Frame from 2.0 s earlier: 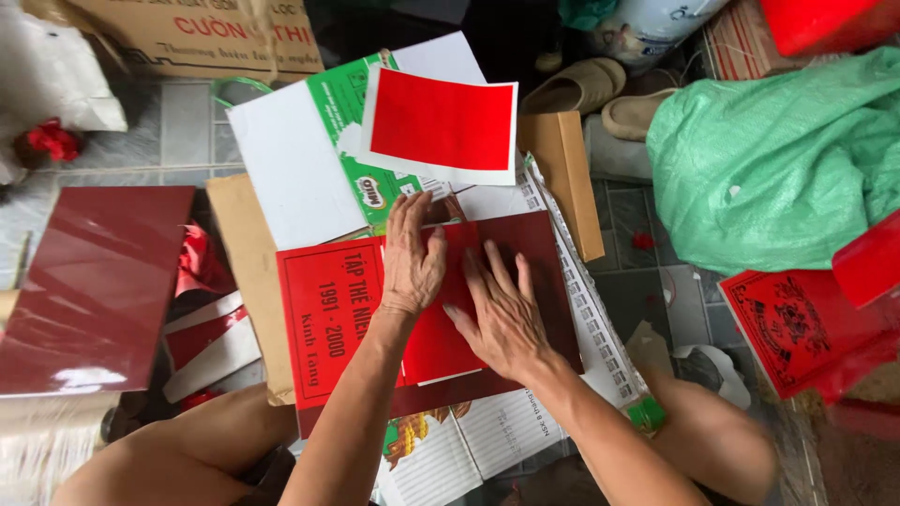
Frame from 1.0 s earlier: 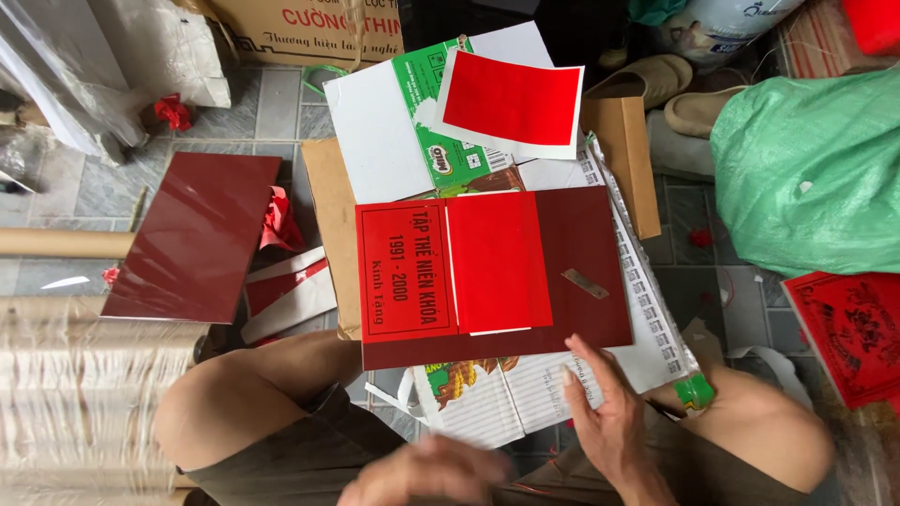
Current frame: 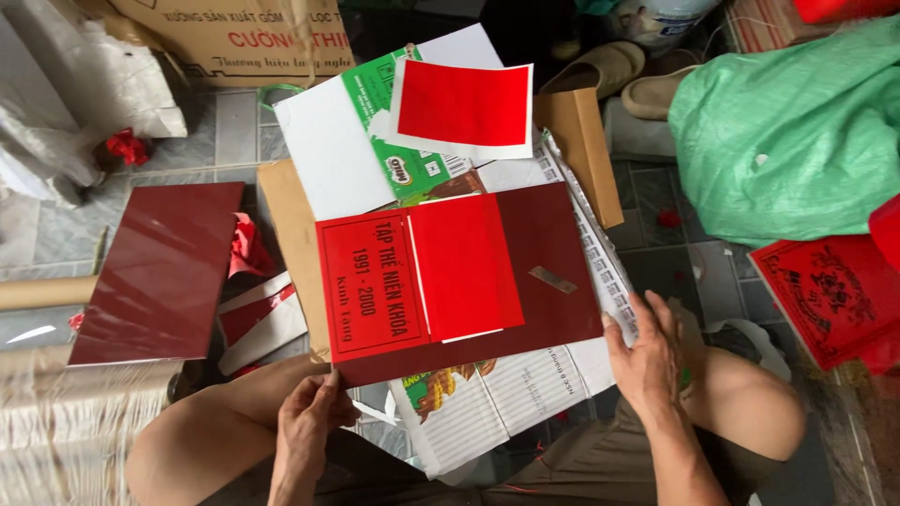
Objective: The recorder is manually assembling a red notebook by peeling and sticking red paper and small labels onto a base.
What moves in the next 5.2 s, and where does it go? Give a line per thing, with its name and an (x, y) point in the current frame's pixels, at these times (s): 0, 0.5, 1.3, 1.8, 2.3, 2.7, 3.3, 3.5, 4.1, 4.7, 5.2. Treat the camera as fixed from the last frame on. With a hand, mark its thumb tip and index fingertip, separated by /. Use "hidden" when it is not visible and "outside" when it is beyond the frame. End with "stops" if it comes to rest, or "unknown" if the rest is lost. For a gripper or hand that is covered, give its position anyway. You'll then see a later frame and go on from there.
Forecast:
maroon board with printed red label: (456, 284) (438, 284) (439, 295) (436, 284) (429, 286) (432, 294) stops
red sticker sheet with white backing: (464, 267) (464, 267) (446, 276) (438, 272) (427, 273) (428, 272) (427, 277) (426, 276) (443, 281) stops
small metal razor blade: (553, 280) (553, 280) (553, 280) (553, 280) (553, 280) (553, 280) (553, 280) (553, 280) (553, 280) (527, 297) (581, 306)
left hand: (328, 375)/(340, 383) (313, 376)/(286, 357) (403, 255)/(390, 241) (372, 290)/(369, 276) (349, 335)/(348, 311) (350, 337)/(348, 312) (353, 338)/(353, 315) (352, 333)/(355, 315) (421, 256)/(408, 258) (422, 275)/(411, 293) (415, 277)/(404, 301)
right hand: (609, 320)/(635, 296) (514, 327)/(528, 292) (482, 331)/(493, 295) (436, 347)/(441, 305) (428, 351)/(426, 323) (439, 340)/(434, 329) (434, 347)/(434, 339) (437, 342)/(435, 339) (443, 354)/(446, 342) (525, 305)/(534, 289) (575, 308)/(582, 297)

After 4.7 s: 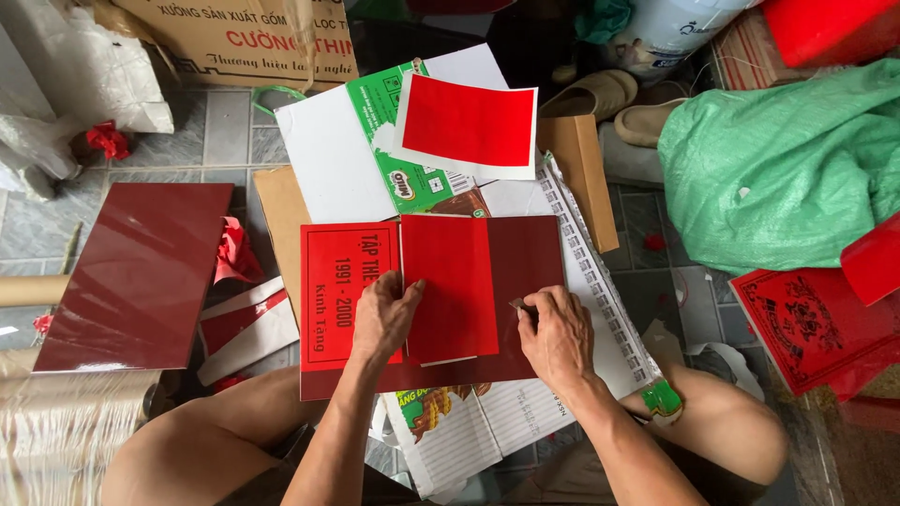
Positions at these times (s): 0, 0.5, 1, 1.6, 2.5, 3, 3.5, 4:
red sticker sheet with white backing: (449, 288) (447, 291) (480, 285) (510, 278) (511, 289) stops
small metal razor blade: (523, 306) (574, 316) (576, 329) (579, 332) (500, 229) (500, 220) hidden hidden
left hand: (421, 281)/(408, 299) (414, 283)/(402, 307) (477, 301)/(465, 296) (572, 356)/(538, 308) (477, 260)/(468, 232) (471, 220)/(468, 216) (469, 224)/(465, 211) (465, 218)/(461, 220)
right hand: (521, 314)/(530, 298) (570, 318)/(576, 308) (582, 324)/(580, 315) (585, 323)/(585, 313) (499, 226)/(506, 236) (497, 216)/(504, 232) stops

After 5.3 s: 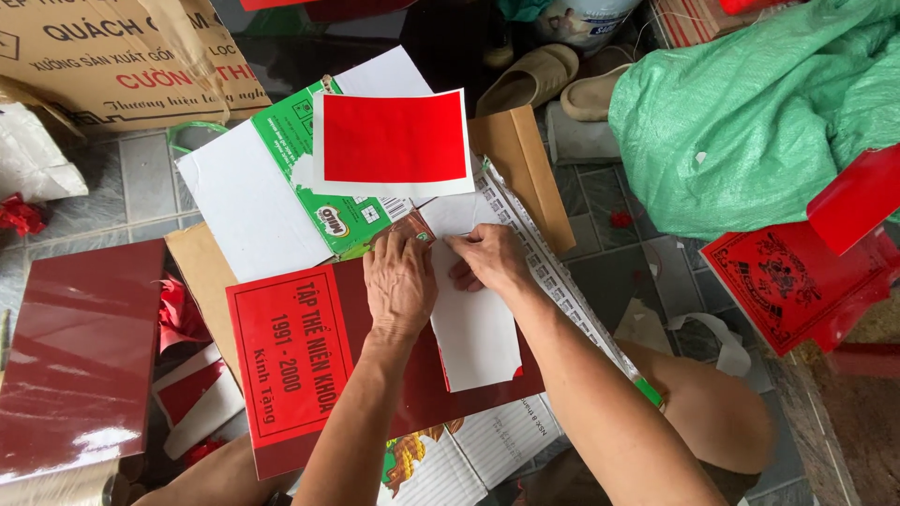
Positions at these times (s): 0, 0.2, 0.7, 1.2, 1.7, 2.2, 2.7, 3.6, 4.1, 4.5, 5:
red sticker sheet with white backing: (471, 315) (472, 315) (474, 314) (472, 311) (472, 313) (471, 313) (471, 310) (466, 307) (465, 305) (466, 304) (474, 294)
torn white backing paper strip: hidden hidden hidden (437, 260) (438, 275) (439, 300) (444, 325) (461, 403) (461, 430) (476, 474) hidden
left hand: (427, 250)/(419, 250) (430, 250)/(420, 241) (428, 256)/(429, 252) (428, 268)/(430, 266) (433, 292)/(432, 288) (438, 330)/(440, 319) (446, 372)/(449, 359) (453, 476)/(460, 454) (457, 487)/(453, 483) outside unknown

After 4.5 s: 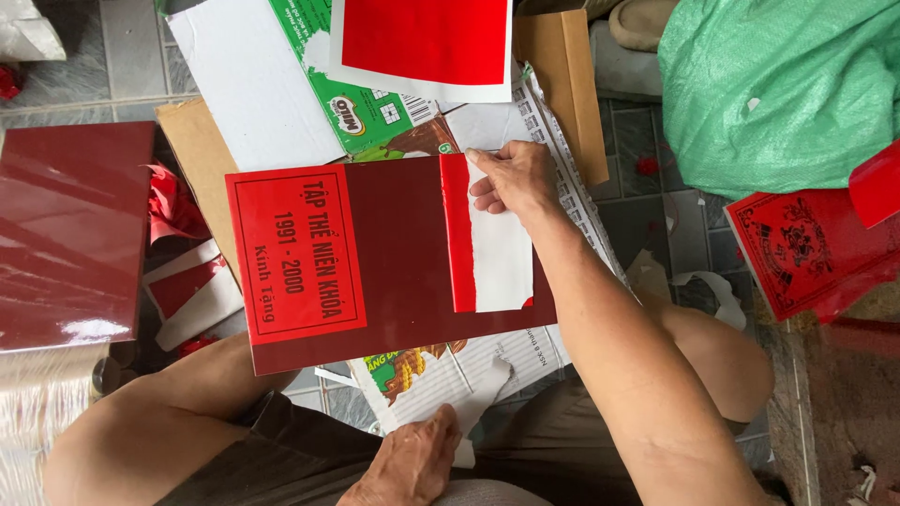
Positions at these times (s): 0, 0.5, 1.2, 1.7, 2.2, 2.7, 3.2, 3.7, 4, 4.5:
torn white backing paper strip: hidden hidden hidden hidden hidden hidden hidden (483, 190) (483, 215) (486, 255)
right hand: (471, 151)/(481, 169) (483, 147)/(490, 162) (493, 188)/(501, 168) (486, 163)/(494, 173) stops

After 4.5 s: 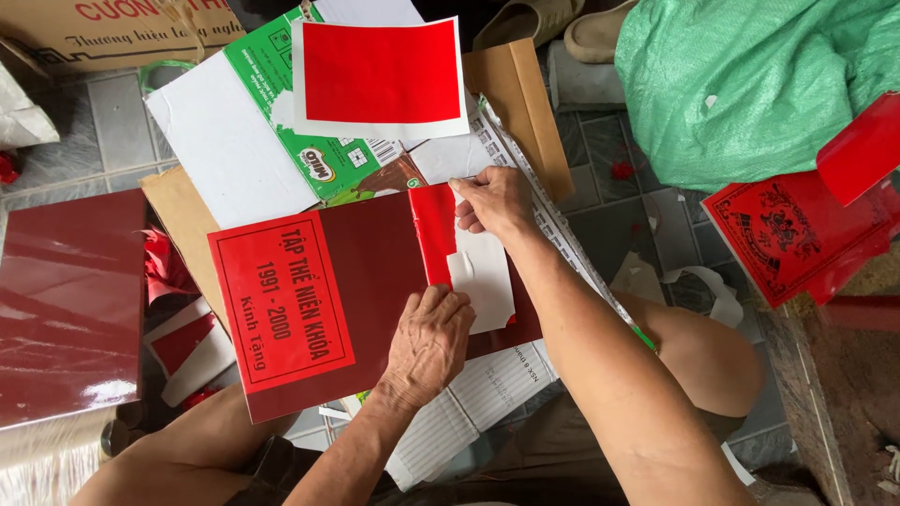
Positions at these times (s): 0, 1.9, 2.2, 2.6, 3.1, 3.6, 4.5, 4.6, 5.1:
red sticker sheet with white backing: (463, 257) (462, 255) (468, 254) (458, 254) (457, 256) (458, 255) (436, 259) (424, 266) (382, 263)
right hand: (453, 180)/(462, 192) (459, 184)/(458, 192) (465, 197)/(466, 194) (458, 202)/(472, 172) (482, 200)/(492, 170) (496, 249)/(495, 247) (450, 240)/(466, 252) (419, 246)/(438, 256) (337, 262)/(363, 266)

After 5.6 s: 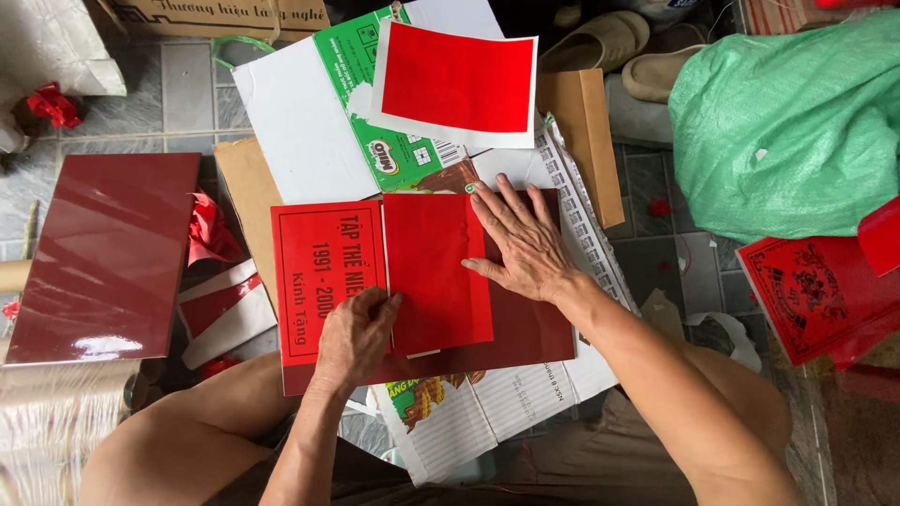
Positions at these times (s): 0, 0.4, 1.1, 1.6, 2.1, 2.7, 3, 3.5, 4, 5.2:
right hand: (466, 265)/(476, 192) (458, 290)/(466, 212) (468, 383)/(461, 299) (446, 343)/(448, 263) (446, 404)/(434, 319) (442, 288)/(458, 223) (436, 286)/(457, 213) (452, 378)/(448, 284) (425, 287)/(430, 208) (407, 272)/(441, 196)

